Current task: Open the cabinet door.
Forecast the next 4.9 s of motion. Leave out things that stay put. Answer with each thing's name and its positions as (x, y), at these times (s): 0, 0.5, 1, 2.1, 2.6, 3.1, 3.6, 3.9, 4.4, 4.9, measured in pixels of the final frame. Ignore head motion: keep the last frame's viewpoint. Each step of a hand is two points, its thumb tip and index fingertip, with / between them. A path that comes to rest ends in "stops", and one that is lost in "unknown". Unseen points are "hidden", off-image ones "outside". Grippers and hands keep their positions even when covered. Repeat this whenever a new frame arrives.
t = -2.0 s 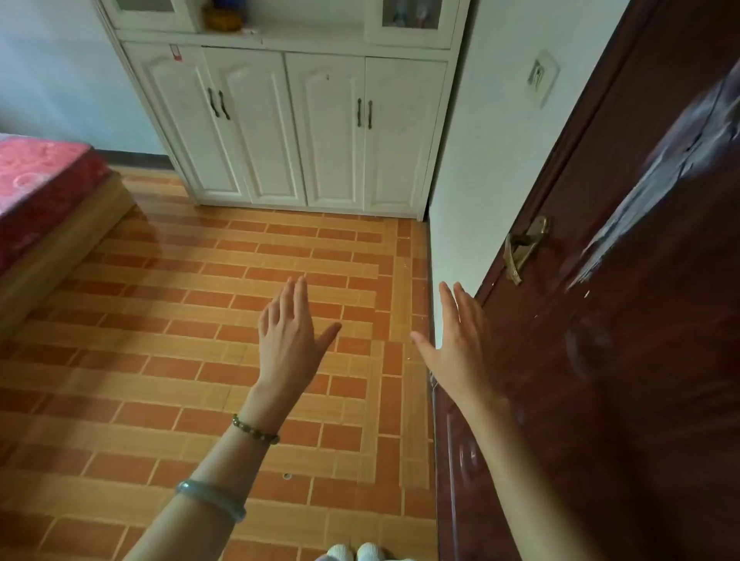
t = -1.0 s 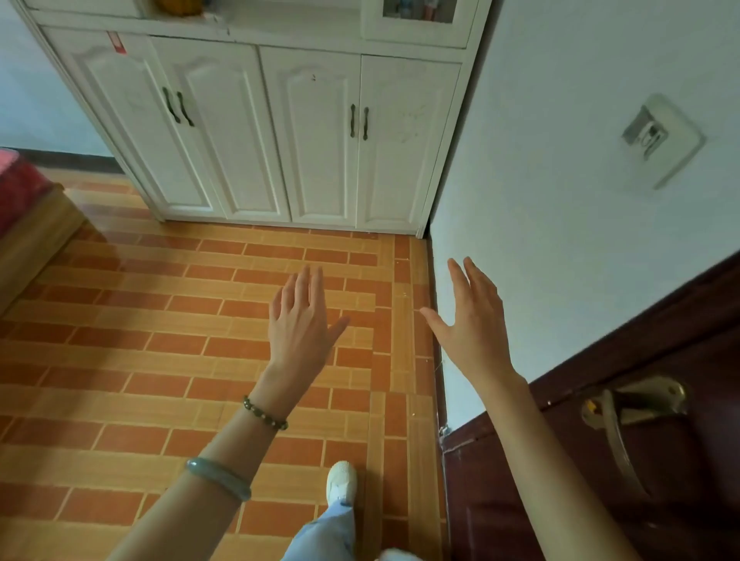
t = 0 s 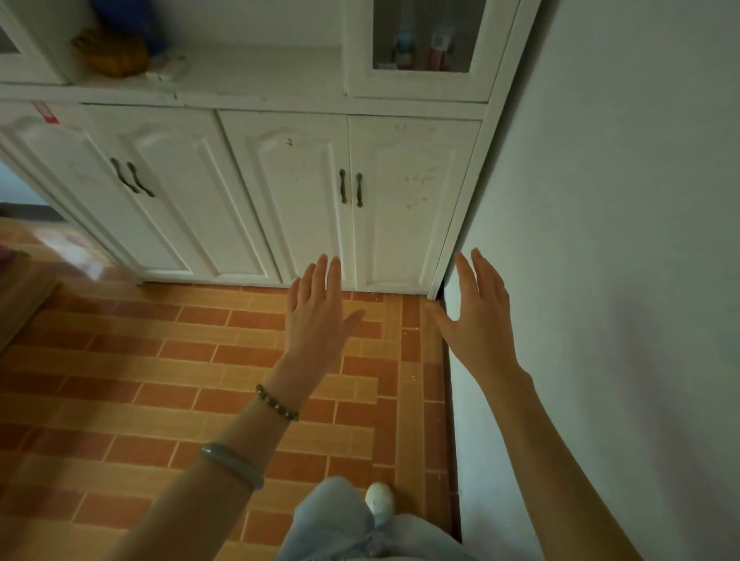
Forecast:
white glass-panel cabinet door with stickers: (427, 37) (427, 37) (427, 37) (427, 37) (427, 37) (427, 37) (427, 37) (427, 37) outside outside
left hand: (364, 307)/(333, 257) (353, 217)/(328, 179) (331, 146)/(312, 112) outside outside outside outside outside outside outside
right hand: (425, 295)/(457, 250) (393, 211)/(417, 176) (362, 145)/(383, 114) outside outside outside outside outside outside outside

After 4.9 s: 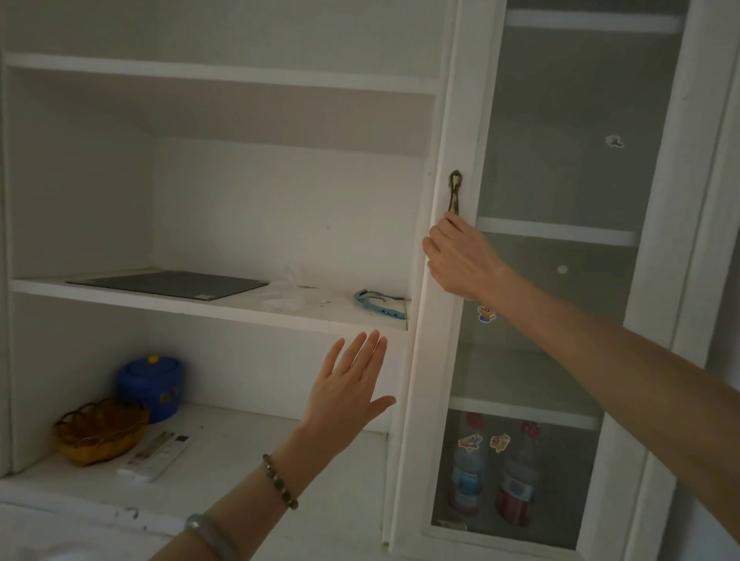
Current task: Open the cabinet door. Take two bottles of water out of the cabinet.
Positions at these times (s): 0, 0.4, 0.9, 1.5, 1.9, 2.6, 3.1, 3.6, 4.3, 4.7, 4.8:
white glass-panel cabinet door with stickers: (557, 241) (562, 242) (647, 204) outside outside outside (681, 458) stops
left hand: (398, 396)/(377, 345) (389, 395)/(370, 345) (483, 417)/(459, 364) outside/(687, 388) outside outside (610, 531)/(562, 446) (502, 520)/(470, 460) (490, 483)/(451, 447) (488, 490)/(461, 468) (491, 493)/(464, 473)
right hand: (445, 264)/(452, 251) (446, 254)/(454, 235) (558, 278)/(542, 238) outside outside outside outside/(681, 480) (551, 522)/(570, 480) (510, 482)/(531, 464) (503, 491)/(524, 472) (504, 493)/(525, 473)

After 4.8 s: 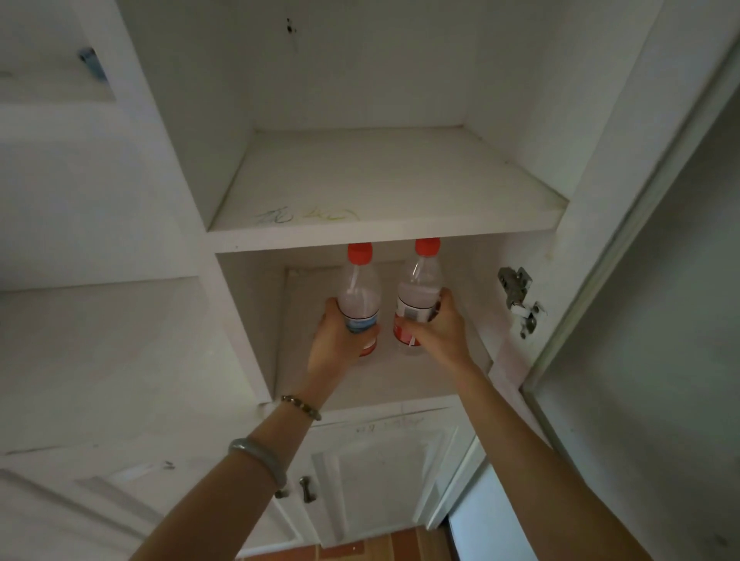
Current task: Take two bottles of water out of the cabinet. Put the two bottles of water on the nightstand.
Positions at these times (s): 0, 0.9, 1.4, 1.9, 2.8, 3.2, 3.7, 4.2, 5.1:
red-capped water bottle with blue picture label: (360, 302) (193, 435) outside hidden hidden hidden hidden hidden hidden
red-capped water bottle with red and white label: (419, 296) (283, 435) outside hidden hidden hidden hidden hidden hidden
left hand: (380, 325)/(349, 310) (252, 441)/(197, 419) outside unknown
right hand: (396, 321)/(423, 292) (290, 434)/(313, 376) outside/(4, 493) outside unknown

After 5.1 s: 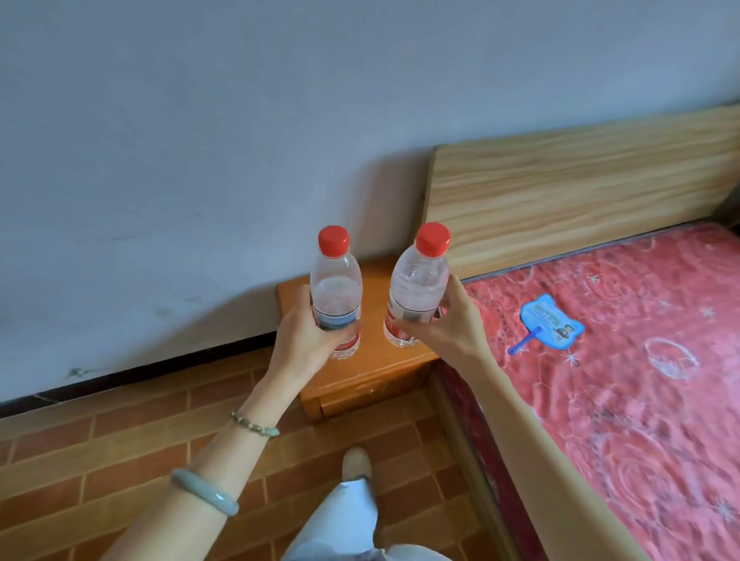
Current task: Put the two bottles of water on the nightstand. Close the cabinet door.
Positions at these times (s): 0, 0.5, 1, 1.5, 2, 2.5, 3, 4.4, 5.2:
red-capped water bottle with blue picture label: (336, 295) (334, 258) (340, 289) (340, 302) (341, 300) (344, 288) (344, 288) hidden hidden
red-capped water bottle with red and white label: (416, 288) (385, 250) (375, 279) (373, 294) (372, 292) (372, 283) (372, 283) hidden hidden
left hand: (362, 321)/(332, 285) (356, 277)/(326, 258) (356, 302)/(333, 288) (356, 313)/(334, 300) (357, 313)/(332, 295) (347, 272)/(315, 235) (305, 247)/(256, 199) unknown
right hand: (393, 322)/(421, 272) (370, 271)/(384, 243) (365, 295)/(375, 272) (363, 309)/(373, 289) (364, 307)/(375, 282) (371, 259)/(373, 218) (329, 216)/(317, 163) unknown

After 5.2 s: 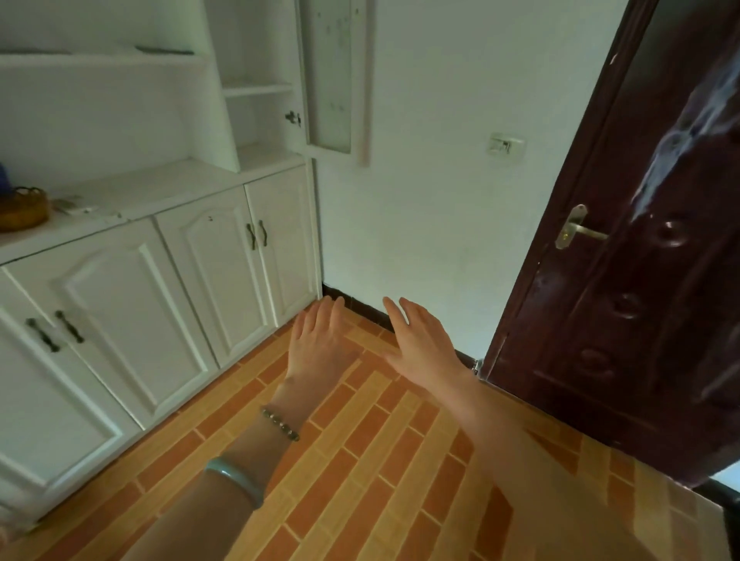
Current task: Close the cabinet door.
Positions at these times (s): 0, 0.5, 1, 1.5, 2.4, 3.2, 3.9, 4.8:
white glass-panel cabinet door with stickers: (331, 64) (331, 64) (331, 64) (331, 64) (331, 64) outside outside outside
left hand: (362, 344)/(338, 290) (355, 266)/(332, 232) (337, 205)/(322, 178) (341, 176)/(326, 154) (330, 119)/(318, 94) (331, 69)/(322, 38) (304, 74)/(290, 45) (244, 75)/(221, 53)
right hand: (380, 344)/(387, 293) (369, 263)/(375, 229) (355, 203)/(360, 178) (356, 173)/(359, 153) (345, 108)/(347, 86) (356, 34)/(362, 2) (325, 33)/outside (240, 30)/(239, 2)

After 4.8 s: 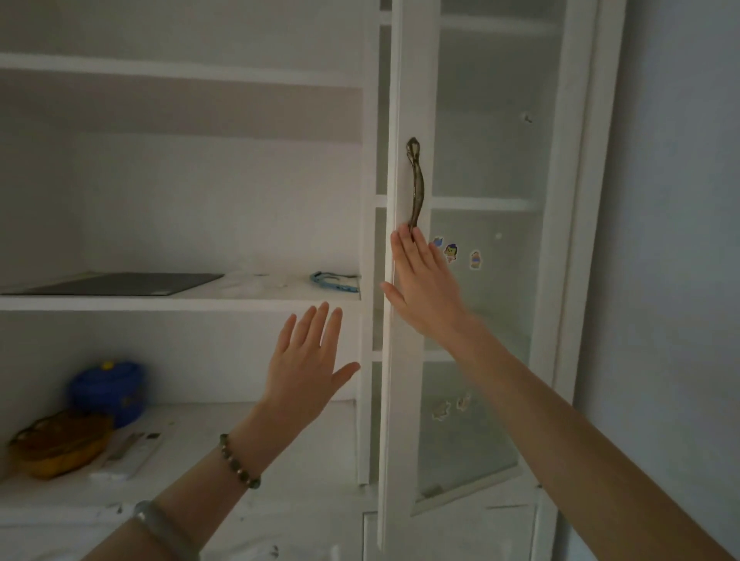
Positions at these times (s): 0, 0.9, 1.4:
white glass-panel cabinet door with stickers: (486, 214) (467, 220) (468, 217)
left hand: (356, 363)/(329, 316) (367, 329)/(341, 299) (362, 325)/(336, 291)
right hand: (383, 277)/(398, 228) (370, 263)/(375, 230) (366, 269)/(375, 230)

